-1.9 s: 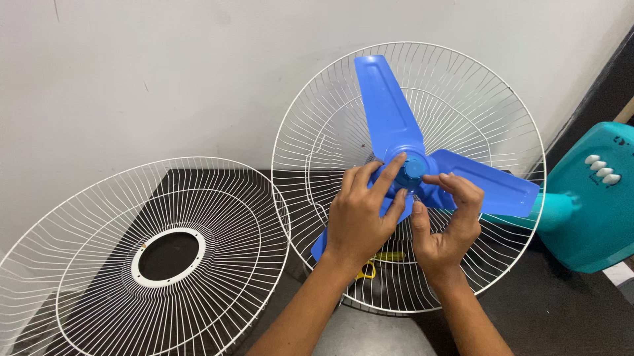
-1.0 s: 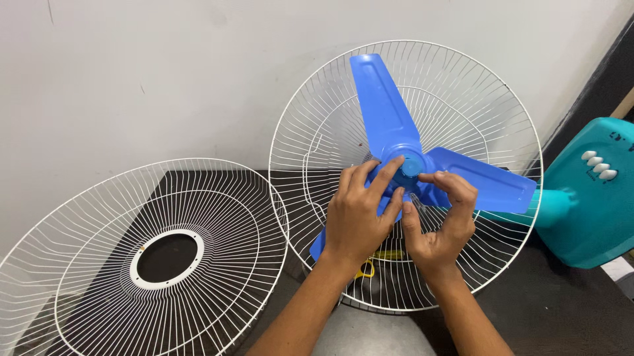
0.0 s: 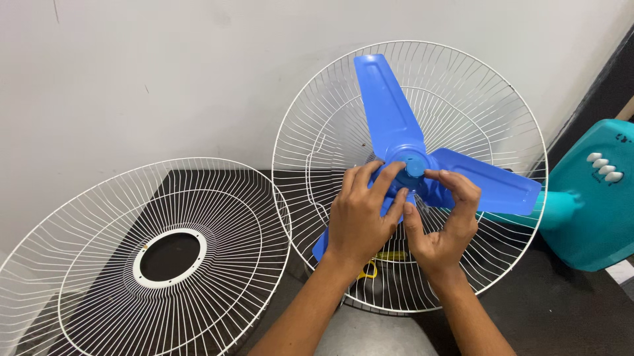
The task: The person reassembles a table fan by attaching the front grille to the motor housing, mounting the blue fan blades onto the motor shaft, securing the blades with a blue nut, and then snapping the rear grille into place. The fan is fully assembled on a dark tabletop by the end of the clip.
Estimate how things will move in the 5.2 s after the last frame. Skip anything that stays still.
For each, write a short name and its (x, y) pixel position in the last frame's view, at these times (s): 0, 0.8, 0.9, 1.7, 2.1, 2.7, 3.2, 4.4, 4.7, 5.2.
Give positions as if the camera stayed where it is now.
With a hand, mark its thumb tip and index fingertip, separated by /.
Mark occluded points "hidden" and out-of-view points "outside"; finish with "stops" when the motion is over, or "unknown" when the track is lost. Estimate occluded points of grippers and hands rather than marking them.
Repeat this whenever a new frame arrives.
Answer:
left hand: (406, 191)/(399, 162) (405, 191)/(399, 159) (405, 192)/(397, 163) (405, 192)/(400, 162) (404, 193)/(398, 174) (406, 193)/(398, 163) (406, 191)/(393, 165) (406, 193)/(404, 159) (407, 192)/(402, 161) (410, 204)/(382, 159)
right hand: (407, 199)/(443, 173) (398, 203)/(434, 177) (398, 203)/(435, 175) (402, 203)/(442, 178) (395, 203)/(436, 168) (400, 201)/(441, 173) (395, 204)/(432, 171) (398, 206)/(445, 180) (400, 204)/(450, 179) (407, 177)/(427, 163)

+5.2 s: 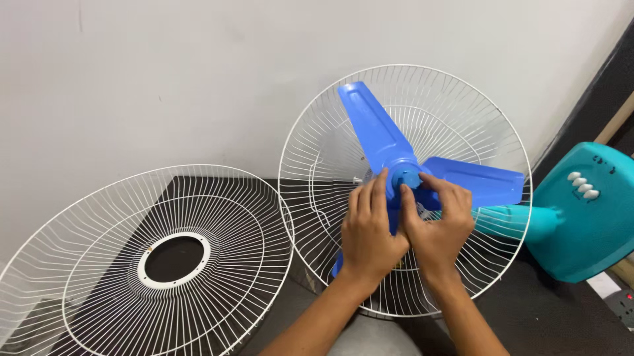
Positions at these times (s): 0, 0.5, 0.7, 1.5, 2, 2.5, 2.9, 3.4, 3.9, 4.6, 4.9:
left hand: (406, 212)/(382, 171) (426, 237)/(381, 181) (411, 240)/(380, 183) (394, 239)/(373, 184) (400, 236)/(369, 183) (400, 236)/(369, 182) (407, 234)/(367, 186) (404, 238)/(368, 186) (401, 239)/(369, 186) (409, 234)/(371, 184) (407, 236)/(372, 184)
right hand: (404, 188)/(422, 175) (391, 176)/(422, 195) (387, 177)/(417, 195) (388, 193)/(412, 182) (390, 186)/(416, 180) (394, 191)/(415, 182) (386, 176)/(418, 191) (386, 178)/(415, 190) (390, 187)/(414, 185) (387, 174)/(415, 185) (389, 181)/(414, 186)

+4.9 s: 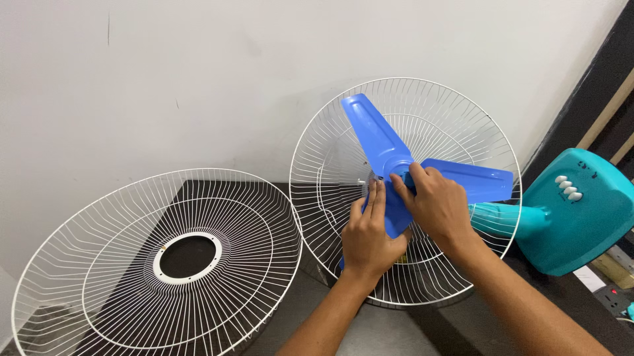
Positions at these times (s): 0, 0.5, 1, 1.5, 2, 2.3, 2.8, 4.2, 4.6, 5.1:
white wire grille with center ring: (186, 257) (186, 257) (186, 257) (186, 257) (186, 257) (186, 257) (186, 257) (149, 180) (106, 152) (256, 154)
left hand: (408, 228)/(378, 181) (406, 230)/(378, 181) (415, 225)/(378, 184) (408, 230)/(377, 184) (413, 230)/(379, 184) (415, 223)/(399, 199) (379, 229)/(375, 225) (135, 277)/(142, 232) outside (12, 253)/(63, 205)
right hand: (393, 179)/(414, 183) (395, 183)/(417, 181) (392, 178)/(414, 191) (393, 182)/(418, 185) (413, 209)/(432, 224) (423, 254)/(437, 274) (412, 263)/(426, 286) (395, 260)/(408, 277) (394, 256)/(403, 272) (447, 232)/(439, 197)

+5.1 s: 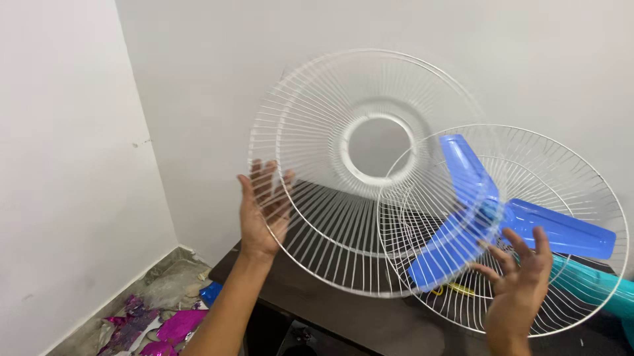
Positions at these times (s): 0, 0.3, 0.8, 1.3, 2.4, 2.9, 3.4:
white wire grille with center ring: (376, 163) (463, 183) (504, 206) (492, 215) stops
left hand: (241, 179)/(262, 162) (319, 170)/(335, 158) (388, 190)/(383, 173) (389, 196)/(382, 179) (383, 197)/(376, 183) (380, 200)/(375, 187) (356, 203)/(359, 197)
right hand: (540, 259)/(538, 235) (569, 250)/(595, 234) (616, 278)/outside (593, 288)/(614, 268) (605, 300)/(631, 293) (607, 301)/outside (619, 311)/outside

